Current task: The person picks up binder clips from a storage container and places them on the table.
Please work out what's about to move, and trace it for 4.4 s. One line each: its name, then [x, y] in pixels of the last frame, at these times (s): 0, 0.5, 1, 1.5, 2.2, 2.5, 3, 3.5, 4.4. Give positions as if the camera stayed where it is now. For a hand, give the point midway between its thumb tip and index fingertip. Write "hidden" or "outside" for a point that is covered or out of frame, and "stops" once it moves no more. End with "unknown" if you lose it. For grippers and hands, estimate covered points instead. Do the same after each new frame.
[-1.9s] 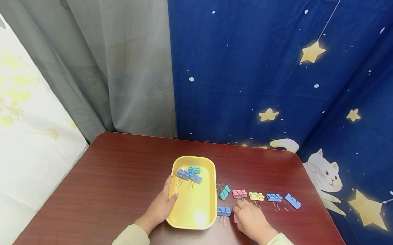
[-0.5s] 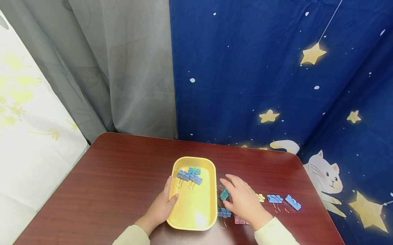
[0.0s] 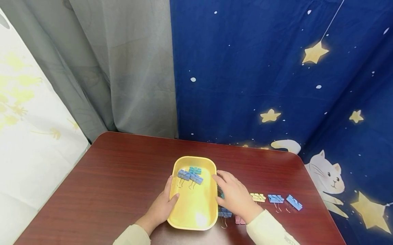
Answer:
right hand: [210, 187] [203, 186] [197, 185] [192, 184] stops

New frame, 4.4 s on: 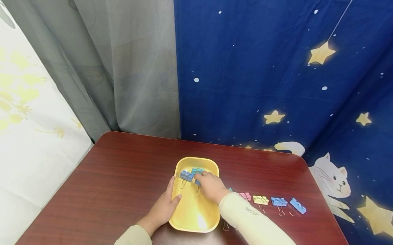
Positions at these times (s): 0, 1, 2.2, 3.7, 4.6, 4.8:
blue binder clip: [199, 182] [206, 180] [218, 180] [240, 197] [255, 209] [258, 212]
right hand: [195, 184] [201, 180] [213, 179] [236, 196] [251, 209] [254, 212]

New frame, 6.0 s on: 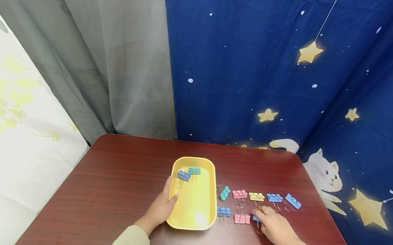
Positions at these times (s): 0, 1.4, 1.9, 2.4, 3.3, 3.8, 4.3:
right hand: [254, 220] [255, 221] [254, 220] [254, 218] [249, 203] [241, 191] [225, 183]

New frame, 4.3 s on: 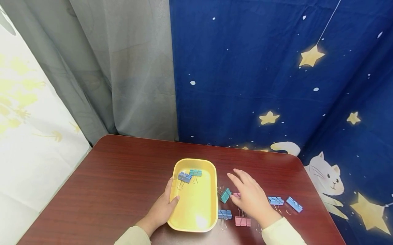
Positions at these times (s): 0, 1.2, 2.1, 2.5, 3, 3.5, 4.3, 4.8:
right hand: [227, 185] [192, 181] [178, 183] [176, 182] [176, 182] [177, 184] [178, 185] [180, 191]

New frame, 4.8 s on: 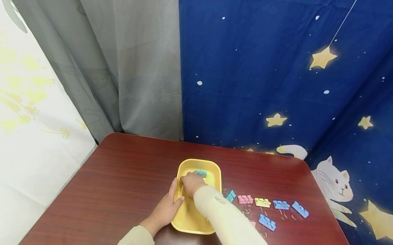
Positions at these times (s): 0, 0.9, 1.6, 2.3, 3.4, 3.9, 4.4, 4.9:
blue binder clip: hidden [185, 182] [188, 181] [198, 184] [216, 195] [229, 202] [246, 206] [263, 214]
right hand: [184, 191] [181, 185] [182, 184] [191, 186] [209, 197] [222, 202] [238, 208] [254, 216]

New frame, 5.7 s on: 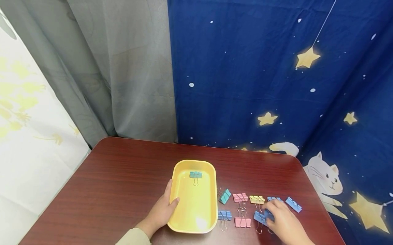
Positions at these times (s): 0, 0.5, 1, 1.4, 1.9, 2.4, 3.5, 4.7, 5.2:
blue binder clip: [269, 215] [275, 218] [276, 221] [275, 221] [274, 221] [274, 220] [273, 218] hidden hidden
right hand: [262, 218] [269, 221] [270, 224] [270, 224] [270, 224] [270, 223] [267, 216] [249, 192] [237, 187]

